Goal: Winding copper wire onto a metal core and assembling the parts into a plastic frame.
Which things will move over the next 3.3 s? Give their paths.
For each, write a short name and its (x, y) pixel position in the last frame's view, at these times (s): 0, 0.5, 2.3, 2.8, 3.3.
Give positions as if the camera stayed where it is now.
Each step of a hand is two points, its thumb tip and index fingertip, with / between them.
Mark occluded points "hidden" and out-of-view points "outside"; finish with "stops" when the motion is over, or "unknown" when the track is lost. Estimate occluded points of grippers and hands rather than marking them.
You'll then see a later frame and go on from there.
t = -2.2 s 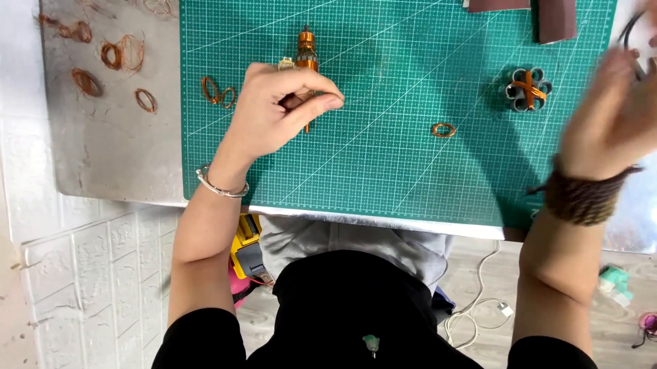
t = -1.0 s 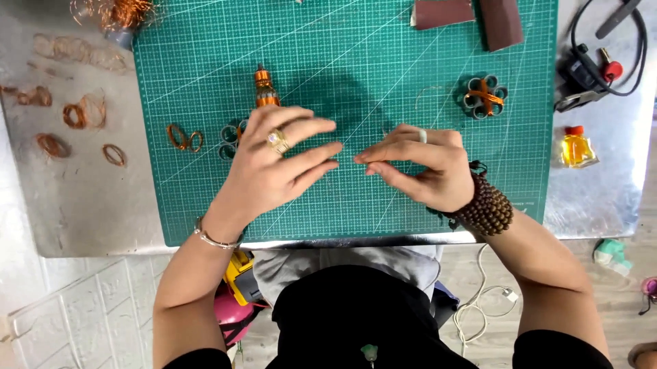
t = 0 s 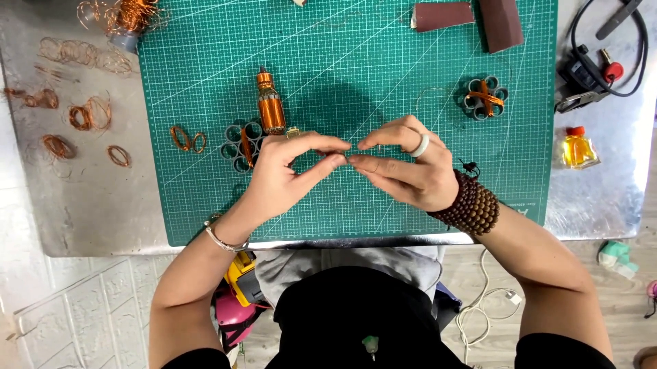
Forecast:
thin copper wire strand: (348, 154) (352, 155) (347, 133) (344, 128) (340, 135)
left hand: (339, 158)/(349, 147) (342, 161)/(348, 142) (343, 134)/(348, 133) (338, 127)/(344, 127) (335, 135)/(339, 134)

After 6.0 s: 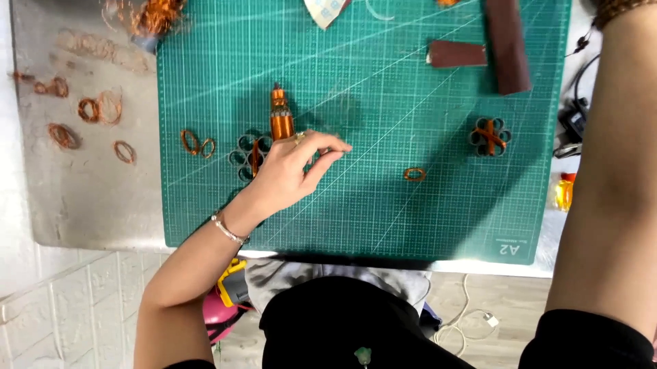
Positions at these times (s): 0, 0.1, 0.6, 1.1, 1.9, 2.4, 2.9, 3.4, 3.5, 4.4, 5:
thin copper wire strand: (350, 150) (347, 151) (343, 155) (343, 149) (347, 165) (356, 166) (357, 172) (320, 157) (327, 170) (357, 182) (348, 226)
left hand: (338, 153)/(343, 150) (338, 155)/(341, 150) (332, 158)/(343, 148) (332, 155)/(336, 141) (337, 168)/(335, 146) (347, 174)/(343, 153) (348, 177)/(353, 162) (217, 105)/(216, 100) (100, 83)/(89, 120) (37, 202)/(40, 173) (339, 235)/(337, 229)
right hand: (607, 21)/(580, 5) (588, 44)/(567, 26) (570, 101)/(567, 82) (535, 71)/(541, 54) (348, 176)/(358, 173) (360, 167)/(364, 157) (360, 166)/(361, 174) (375, 184)/(375, 194) (376, 187)/(378, 194) (422, 188)/(417, 195) (356, 217)/(354, 223)

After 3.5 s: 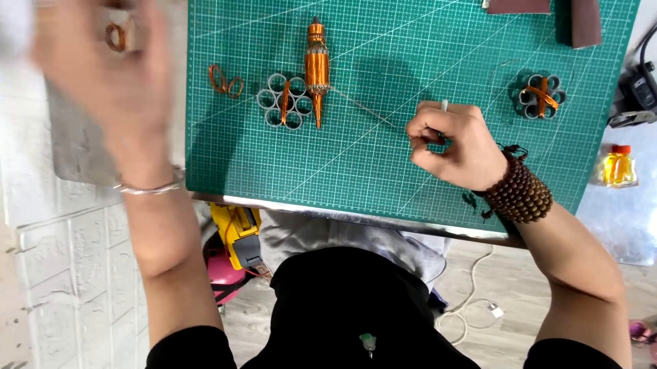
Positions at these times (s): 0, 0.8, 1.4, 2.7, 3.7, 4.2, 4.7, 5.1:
thin copper wire strand: (370, 111) (400, 128) (389, 169) (283, 144) hidden hidden (371, 136) (561, 171)
left hand: outside/(123, 22) (63, 123)/(67, 92) (381, 176)/(379, 168) (77, 133)/(72, 125) unknown
right hand: (415, 140)/(417, 147) (471, 139)/(466, 145) (396, 164)/(394, 170) (503, 163)/(494, 164) unknown

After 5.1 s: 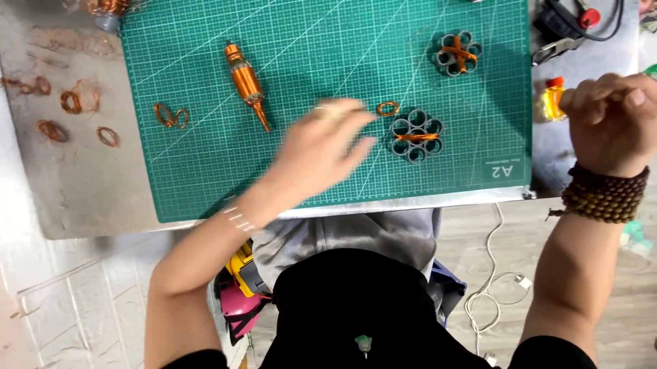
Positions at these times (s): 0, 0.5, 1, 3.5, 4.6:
large gray ring spool with copper wire: (416, 135) (414, 149) (369, 146) (258, 91) (290, 186)
thin copper wire strand: (503, 118) (453, 119) (387, 121) (365, 70) (333, 169)
left hand: (367, 138)/(367, 113) (415, 164)/(413, 127) (363, 140)/(359, 133) (245, 101)/(219, 88) (286, 188)/(268, 179)
right hand: (625, 92)/(596, 95) (485, 150)/(485, 96) (397, 129)/(390, 113) (633, 134)/(604, 149) (360, 151)/(359, 159)

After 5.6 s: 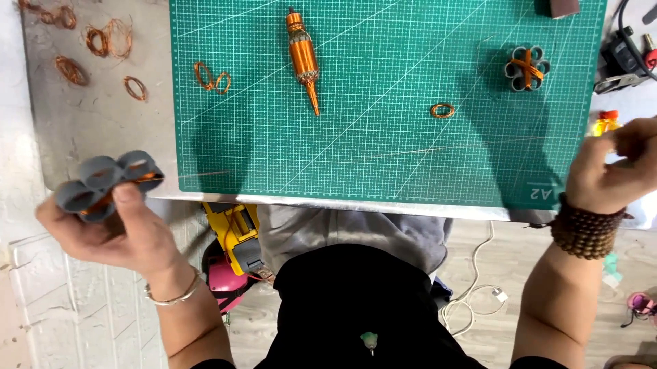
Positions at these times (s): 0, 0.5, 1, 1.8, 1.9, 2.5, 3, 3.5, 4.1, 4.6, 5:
large gray ring spool with copper wire: (109, 186) (49, 103) (227, 97) (332, 125) (333, 125) (348, 168) (342, 179) (311, 115) (323, 173) (282, 130) (260, 130)
thin copper wire strand: (359, 156) (379, 146) (402, 135) (393, 140) (391, 141) (378, 147) (358, 156) (340, 164) (345, 160) (323, 180) (313, 194)
left hand: (124, 191)/(90, 196) (51, 104)/(25, 86) (245, 105)/(220, 85) (345, 146)/(322, 108) (346, 146)/(322, 109) (361, 184)/(351, 166) (338, 167)/(344, 162) (306, 125)/(294, 122) (335, 170)/(325, 164) (264, 131)/(260, 133) (271, 136)/(242, 125)

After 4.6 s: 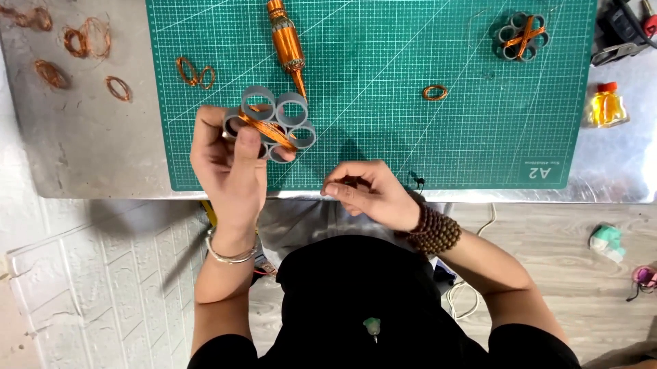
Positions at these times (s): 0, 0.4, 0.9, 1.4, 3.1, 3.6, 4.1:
large gray ring spool with copper wire: (269, 125) (244, 127) (153, 156) (116, 184) hidden hidden (24, 160)
small gray ring spool with crossed copper wire: (524, 36) (524, 36) (524, 36) (524, 36) (487, 127) (571, 73) (579, 65)
thin copper wire strand: (316, 174) (306, 188) (288, 212) (299, 210) hidden (316, 98) hidden
left hand: (250, 128)/(247, 130) (256, 133)/(226, 122) (141, 169)/(146, 143) (106, 190)/(102, 169) unknown
right hand: (331, 185)/(324, 192) (333, 203)/(326, 209) (369, 220)/(360, 226) (425, 213)/(407, 208) (460, 134)/(482, 108) (551, 82)/(568, 57) (561, 79)/(603, 45)

